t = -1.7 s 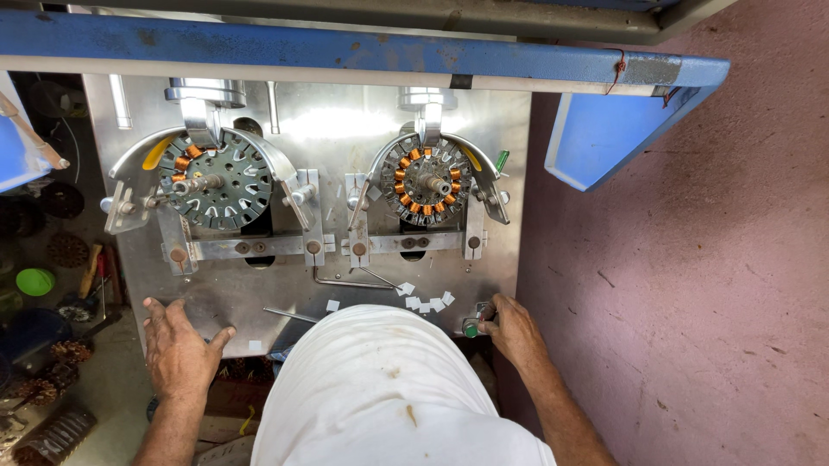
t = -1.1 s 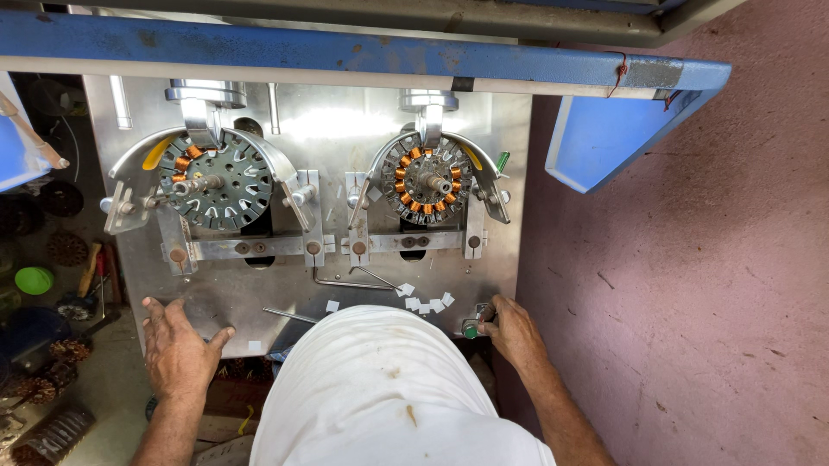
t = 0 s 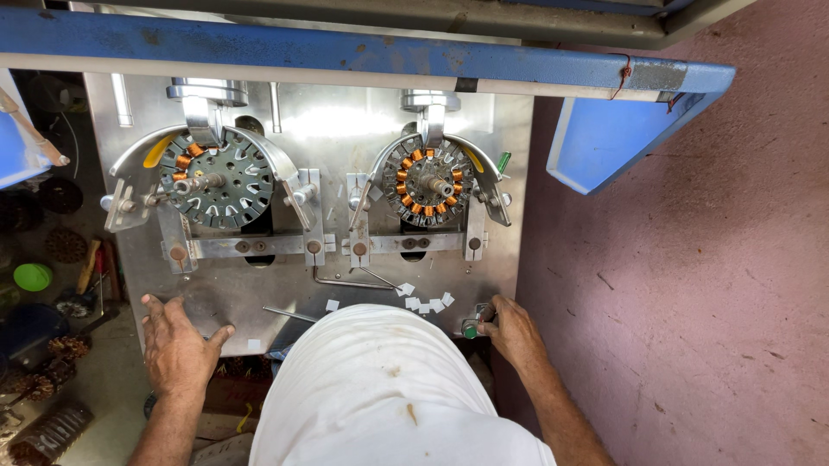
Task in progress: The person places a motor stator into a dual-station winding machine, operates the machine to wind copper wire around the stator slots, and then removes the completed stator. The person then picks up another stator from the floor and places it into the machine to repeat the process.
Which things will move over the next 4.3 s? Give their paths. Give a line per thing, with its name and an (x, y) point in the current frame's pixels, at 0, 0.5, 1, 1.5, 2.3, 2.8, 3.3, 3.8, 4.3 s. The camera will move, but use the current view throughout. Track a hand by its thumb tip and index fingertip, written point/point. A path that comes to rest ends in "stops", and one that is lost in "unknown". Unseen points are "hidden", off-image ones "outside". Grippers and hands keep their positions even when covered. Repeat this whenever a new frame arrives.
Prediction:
left hand: (233, 331)/(177, 300) (234, 333)/(177, 300) (242, 326)/(195, 297) (372, 237)/(357, 202) (370, 209)/(371, 181) (363, 210)/(368, 181) stops
right hand: (477, 330)/(487, 321) (478, 329)/(487, 322) (469, 306)/(479, 301) (499, 181)/(505, 174) (497, 178)/(498, 158) stops

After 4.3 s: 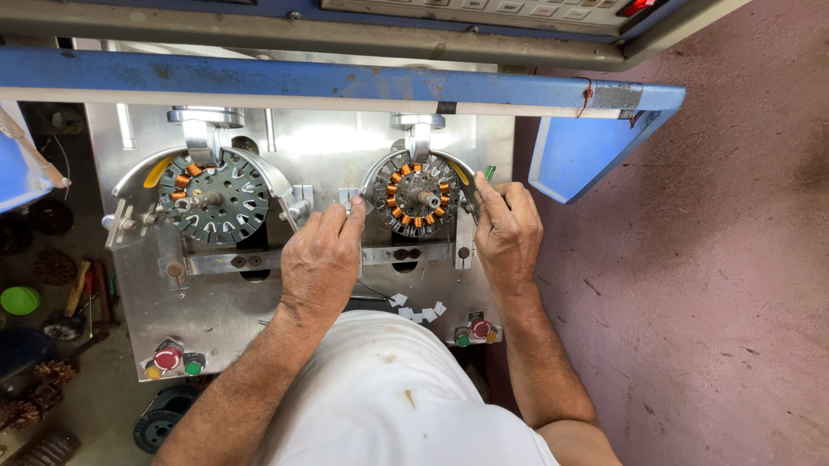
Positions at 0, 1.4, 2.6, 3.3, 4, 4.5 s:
left hand: (348, 227)/(357, 199) (345, 233)/(352, 208) (359, 236)/(357, 210) (355, 234)/(355, 208) (355, 235)/(352, 210) (361, 250)/(352, 216)
right hand: (478, 195)/(475, 176) (477, 198)/(475, 183) (473, 204)/(476, 182) (472, 202)/(476, 179) (473, 204)/(475, 181) (466, 210)/(479, 184)

